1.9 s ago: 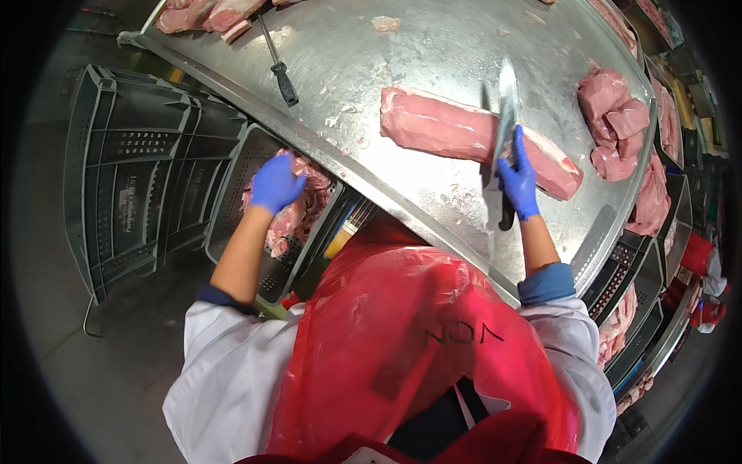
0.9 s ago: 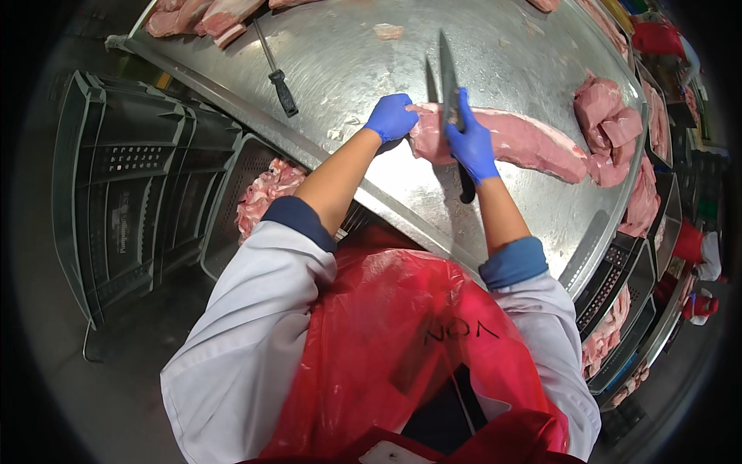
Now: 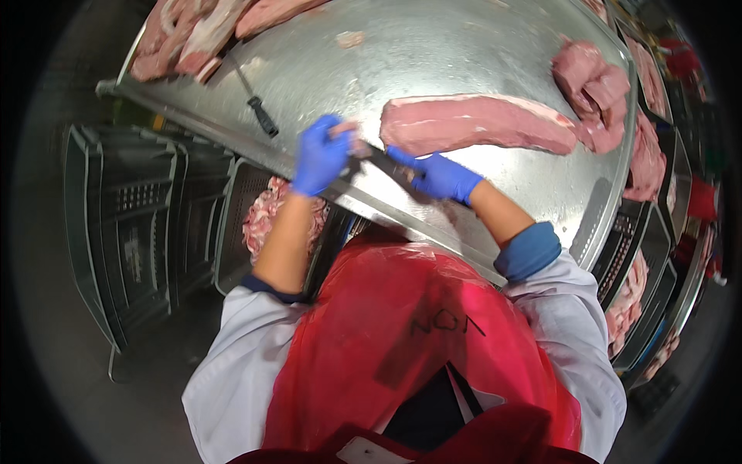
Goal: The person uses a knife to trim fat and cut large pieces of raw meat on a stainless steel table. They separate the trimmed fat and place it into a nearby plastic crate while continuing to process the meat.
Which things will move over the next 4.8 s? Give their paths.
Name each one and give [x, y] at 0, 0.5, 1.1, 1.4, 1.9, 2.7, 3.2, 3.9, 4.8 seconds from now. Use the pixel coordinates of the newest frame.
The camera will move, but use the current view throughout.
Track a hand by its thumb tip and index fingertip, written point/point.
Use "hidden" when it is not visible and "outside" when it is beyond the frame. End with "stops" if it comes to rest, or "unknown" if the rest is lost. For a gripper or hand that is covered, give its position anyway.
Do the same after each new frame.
large black-handled knife: [397, 171] [564, 191] [551, 166] [544, 168] [539, 249] [526, 162] [506, 199] [474, 211] [431, 179]
long pork loin: [479, 122] [497, 118] [467, 155] [462, 158] [472, 157] [459, 153] stops
long strip of fat: hidden hidden hidden hidden hidden [529, 126] [511, 123] [515, 121] [502, 125]
left hand: [347, 134]/[346, 136] [483, 122]/[482, 86] [465, 175]/[471, 142] [465, 180]/[471, 146] [490, 172]/[485, 144] [531, 129]/[519, 123] [530, 114]/[522, 111] [542, 87]/[541, 92] [568, 59]/[570, 69]
right hand: [420, 184]/[398, 151] [552, 207]/[576, 187] [554, 182]/[558, 152] [543, 188]/[554, 158] [535, 266]/[552, 232] [525, 175]/[532, 147] [508, 200]/[517, 167] [474, 223]/[485, 185] [431, 185]/[442, 144]

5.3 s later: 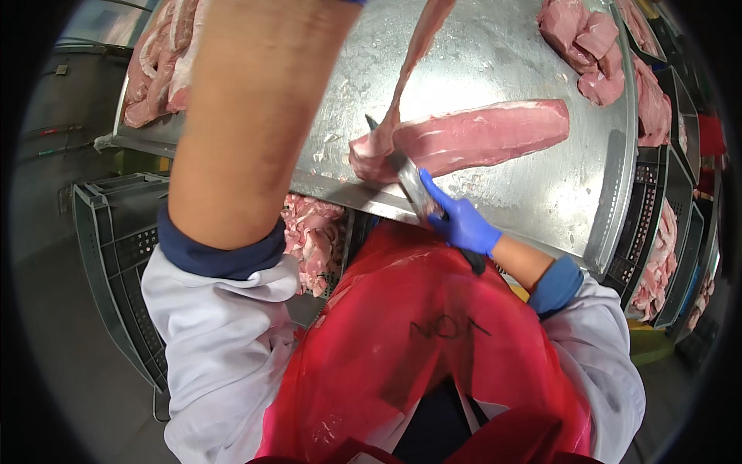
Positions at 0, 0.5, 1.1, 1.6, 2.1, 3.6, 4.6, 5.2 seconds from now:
large black-handled knife: [421, 200] [437, 195] [596, 219] [575, 218] [572, 194] [598, 236] [539, 189] [568, 207]
long strip of fat: [563, 104] [682, 153] [535, 152] [505, 188] [511, 205] [524, 177] [512, 203] [435, 172]
small lean meat scrap: hidden hidden hidden hidden hidden hidden [532, 161] [560, 176]
right hand: [424, 199]/[419, 154] [457, 222]/[442, 185] [596, 232]/[601, 214] [577, 244]/[582, 223] [576, 215]/[580, 193] [599, 247]/[599, 231] [548, 207]/[543, 183] [572, 230]/[574, 209]

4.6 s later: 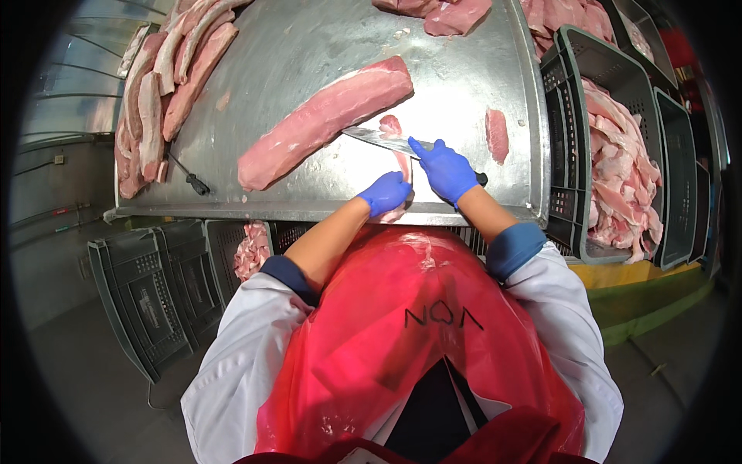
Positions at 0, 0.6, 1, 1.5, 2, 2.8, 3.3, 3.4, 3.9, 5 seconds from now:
large black-handled knife: [412, 148] [461, 153] [487, 186] [505, 184] [528, 212] [409, 105] [409, 90] [407, 105] [389, 96] [365, 84]
long pork loin: [325, 118] [325, 118] [325, 118] [325, 118] [325, 118] [325, 118] [320, 116] [331, 110] [327, 102] [257, 100]
long strip of fat: [402, 174] [318, 172] [295, 97] [655, 113] hidden hidden hidden hidden hidden hidden
oblong lean meat trimming: [496, 135] [496, 135] [496, 135] [496, 135] [437, 170] hidden hidden hidden hidden hidden
small lean meat scrap: [390, 125] [429, 125] [450, 145] [478, 174] hidden hidden hidden hidden hidden hidden
left hand: [408, 189]/[404, 198] [302, 187]/[300, 187] [293, 113]/[307, 106] [594, 32]/[596, 14] [428, 177]/[428, 170] [240, 213]/[225, 203] [349, 103]/[353, 80] [368, 87]/[373, 65] [374, 76]/[374, 55] [346, 73]/[341, 52]
right hand: [433, 162]/[415, 141] [477, 177]/[470, 153] [497, 185]/[481, 192] [513, 210]/[495, 209] [532, 238]/[517, 230] [408, 121]/[406, 123] [405, 94]/[408, 98] [405, 111]/[411, 103] [381, 99]/[404, 69] [361, 92]/[372, 60]

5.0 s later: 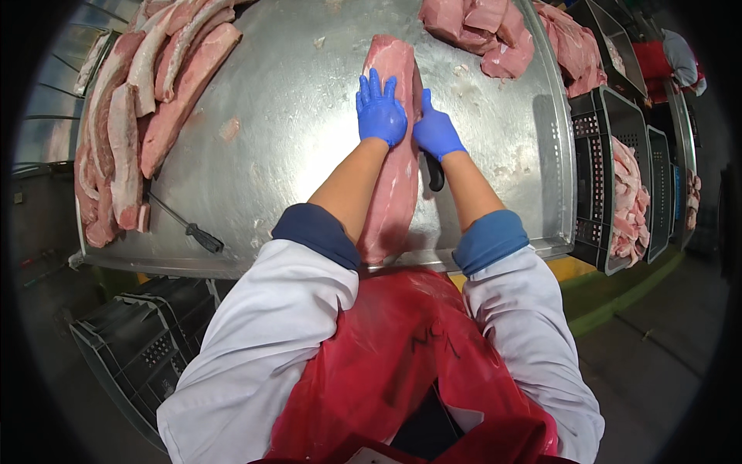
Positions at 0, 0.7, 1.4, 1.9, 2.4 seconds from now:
large black-handled knife: [421, 121] [418, 134] [546, 193] [510, 181] [536, 196]
thin meat sliver: hidden [399, 114] [404, 134] [287, 303] hidden
left hand: [398, 105]/[390, 79] [366, 99]/[351, 75] [419, 159]/[418, 141] [285, 290]/[277, 277] [395, 143]/[382, 116]
right hand: [419, 129]/[428, 93] [422, 145]/[427, 107] [547, 207]/[551, 174] [521, 200]/[517, 166] [541, 213]/[545, 178]

